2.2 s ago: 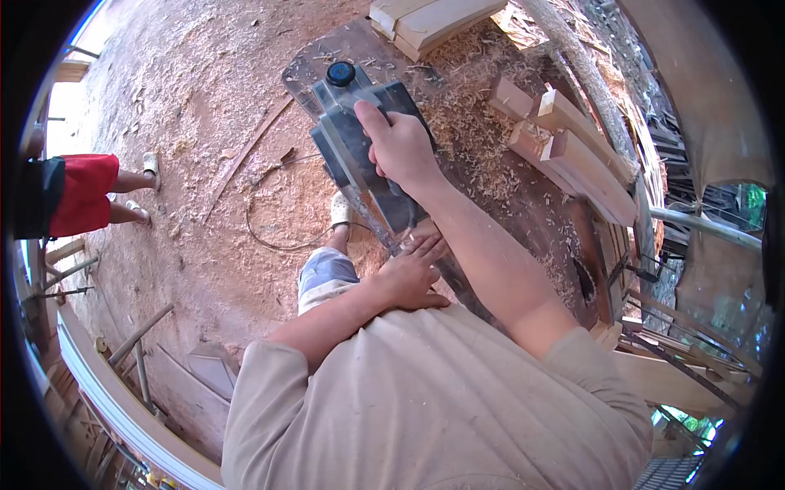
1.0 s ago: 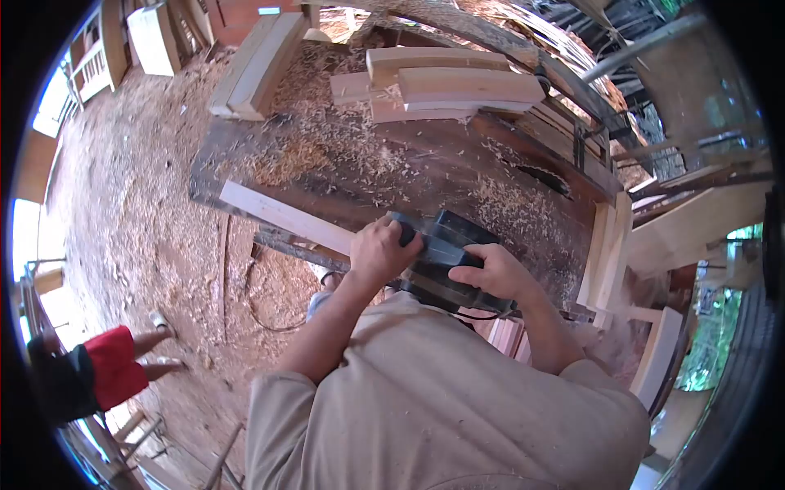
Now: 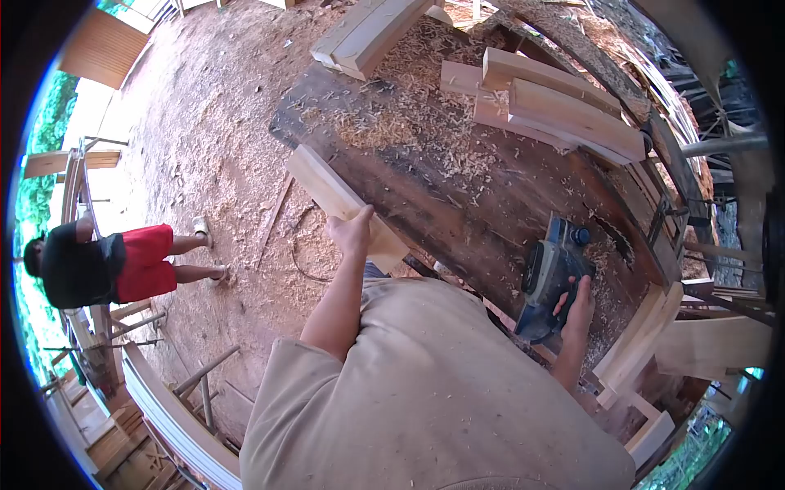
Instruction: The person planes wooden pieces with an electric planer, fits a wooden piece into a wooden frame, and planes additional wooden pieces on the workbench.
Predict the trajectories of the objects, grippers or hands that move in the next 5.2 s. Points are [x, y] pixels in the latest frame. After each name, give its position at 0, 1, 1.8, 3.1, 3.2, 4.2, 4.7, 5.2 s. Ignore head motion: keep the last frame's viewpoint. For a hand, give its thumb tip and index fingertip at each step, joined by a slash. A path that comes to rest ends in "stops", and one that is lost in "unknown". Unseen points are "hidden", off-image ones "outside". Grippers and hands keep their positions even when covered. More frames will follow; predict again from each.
dark blue electric planer: [552, 279] [534, 275] [427, 239] [440, 248] [447, 250] [386, 205] [326, 171] [320, 169]
pale planed wooden piece: [347, 208] [366, 184] [360, 173] [342, 177] [342, 177] [341, 163] hidden hidden
left hand: [364, 204]/[348, 208] [373, 193]/[370, 194] [314, 140]/[307, 142] [440, 195]/[431, 206] [451, 202]/[440, 210] [284, 124]/[293, 146] [261, 141]/[265, 144] [457, 240]/[465, 220]
right hand: [588, 272]/[570, 276] [564, 261]/[543, 270] [455, 245]/[460, 261] [452, 280]/[464, 267] [460, 285]/[471, 269] [402, 222]/[412, 216] [327, 171]/[334, 169] [325, 173]/[335, 172]

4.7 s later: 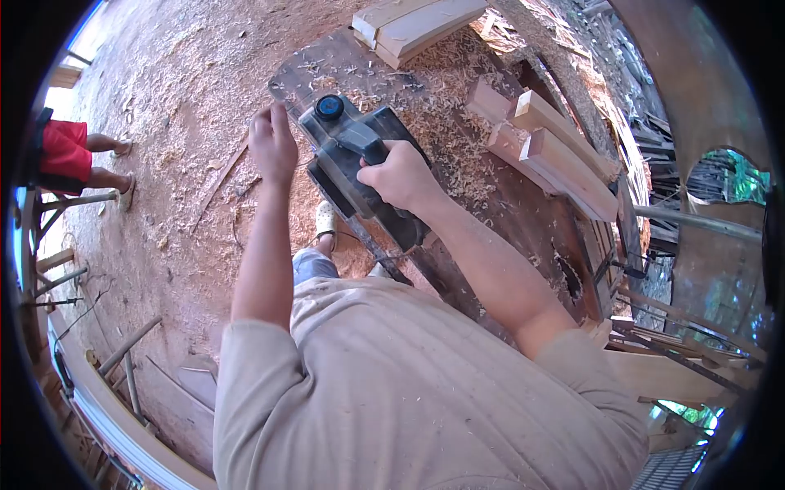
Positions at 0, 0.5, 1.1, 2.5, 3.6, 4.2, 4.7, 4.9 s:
dark blue electric planer: [362, 165] [353, 160] [305, 99] [529, 326] [533, 326] [535, 327] stops
pale planed wooden piece: hidden hidden [377, 197] [357, 185] [411, 223] [429, 227] [587, 138] [607, 150]
left hand: [285, 101]/[279, 104] [457, 261]/[469, 245] [452, 266]/[462, 256] [378, 226]/[371, 209] [414, 272]/[410, 266] [428, 275]/[424, 270] [527, 156]/[529, 126] [565, 149]/[569, 121]
right hand: [367, 167]/[369, 165] [361, 168]/[368, 168] [292, 94]/[299, 90] [537, 327]/[538, 325] stops

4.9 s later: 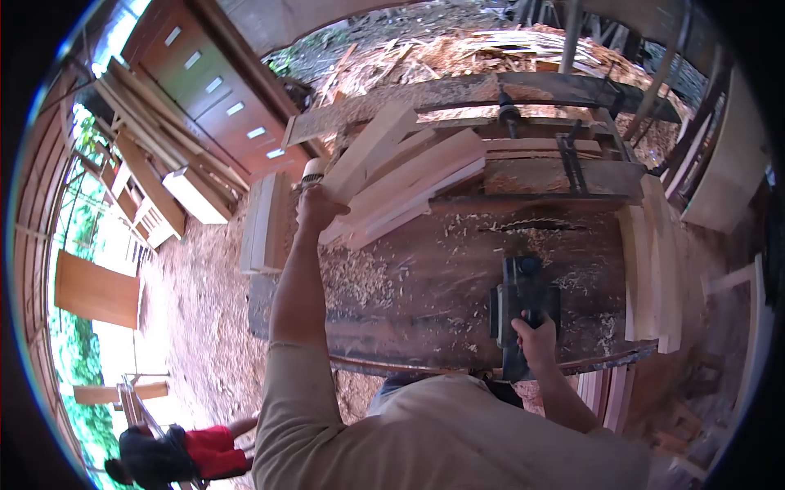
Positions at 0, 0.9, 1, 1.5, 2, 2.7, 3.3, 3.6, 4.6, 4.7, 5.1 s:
dark blue electric planer: [525, 312] [521, 317] [521, 315] [514, 340] [514, 340] [514, 340] [514, 340] [514, 340] hidden hidden hidden
pale planed wooden piece: [365, 153] [384, 161] [384, 161] [384, 161] hidden hidden hidden hidden hidden hidden hidden
light brown wooden piece: [415, 174] [454, 202] [464, 203] [442, 328] [313, 429] [240, 413] [209, 376] [214, 371] [225, 413] [220, 410] [206, 389]
black power cord: [311, 416] [311, 416] [311, 416] [311, 416] [311, 416] [311, 416] [303, 398] [304, 411] hidden hidden hidden
left hand: [345, 207]/[327, 191] [423, 258]/[421, 256] [444, 265]/[439, 260] [399, 390]/[392, 382] [317, 484]/[311, 475] [253, 455]/[247, 443] [203, 398]/[203, 392] [209, 386]/[212, 381] [203, 407]/[208, 409] [196, 407]/[201, 409] [189, 379]/[195, 381]
right hand: [517, 318]/[523, 314] [518, 315]/[523, 312] [516, 316]/[521, 313] [436, 355]/[443, 343] [295, 434]/[301, 432] [222, 435]/[224, 427] [270, 399]/[284, 398] [266, 409]/[272, 422] [192, 344]/[196, 340] [202, 336]/[208, 334] [204, 304]/[209, 305]

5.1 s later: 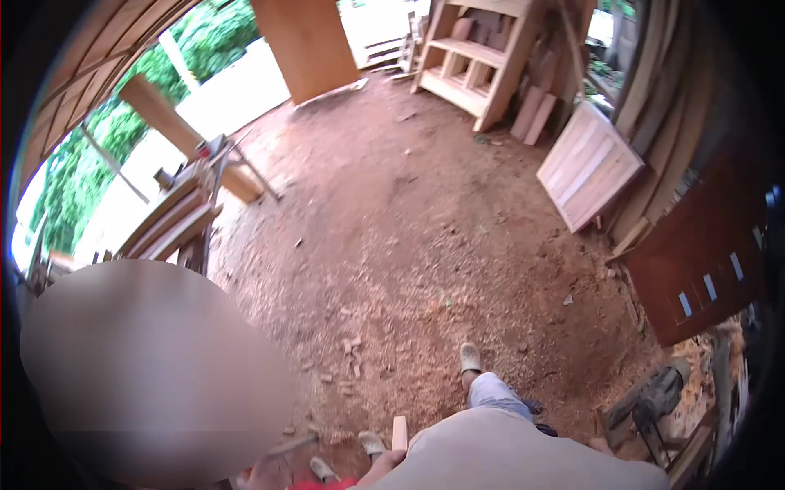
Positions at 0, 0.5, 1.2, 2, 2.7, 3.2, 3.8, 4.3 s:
light brown wooden piece: [400, 439] [356, 332] [289, 238] [210, 126] [173, 146] stops
left hand: [404, 425]/[401, 424] [371, 347]/[367, 350] [296, 235]/[297, 242] [206, 136]/[217, 142] [177, 161]/[168, 162] [172, 160]/[163, 163] stops
right hand: [583, 406]/[580, 409] [417, 186]/[419, 189] [422, 163]/[421, 166] [209, 109]/[201, 121] [183, 124]/[173, 131] [183, 120]/[173, 126] stops

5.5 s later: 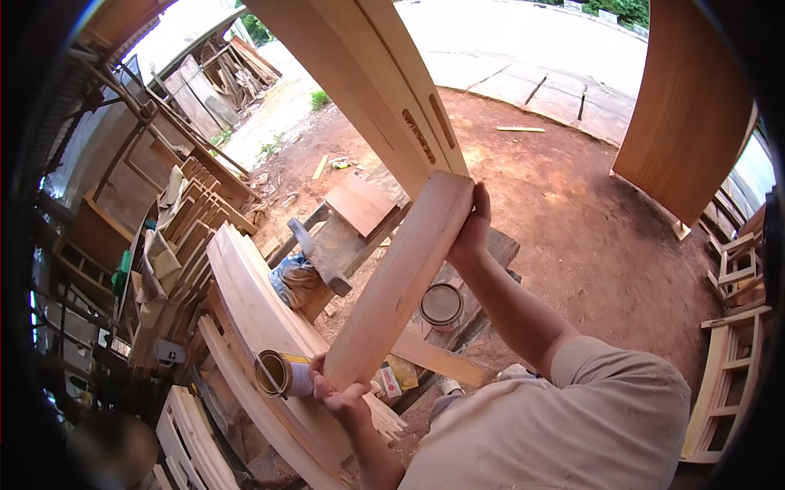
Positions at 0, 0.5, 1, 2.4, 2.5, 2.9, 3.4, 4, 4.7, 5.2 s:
light brown wooden piece: [400, 279] [498, 344] [502, 462] outside outside outside outside outside hidden hidden
left hand: [361, 379]/[327, 353] [475, 448]/[441, 429] outside outside outside outside unknown
right hand: [481, 181]/[441, 173] [556, 242]/[528, 234] [553, 375]/[523, 378] outside outside outside outside unknown

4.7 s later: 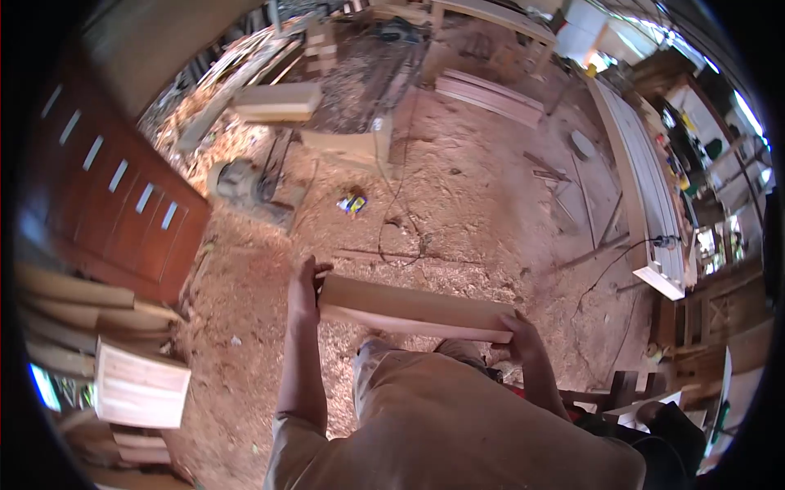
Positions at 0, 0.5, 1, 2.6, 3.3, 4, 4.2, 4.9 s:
light brown wooden piece: [415, 309] [483, 175] [468, 109] [340, 21] stops
left hand: [304, 256]/[327, 266] [411, 165]/[431, 159] [418, 107]/[428, 101] [380, 46]/[370, 53] [432, 93]/[409, 93] [314, 96]/[312, 112] [295, 97]/[295, 116] [303, 89]/[299, 106]
right hand: [500, 316]/[495, 311] [535, 201]/[525, 201] [503, 123]/[491, 131] [374, 8]/[370, 16] outside outside outside [419, 25]/[415, 27]

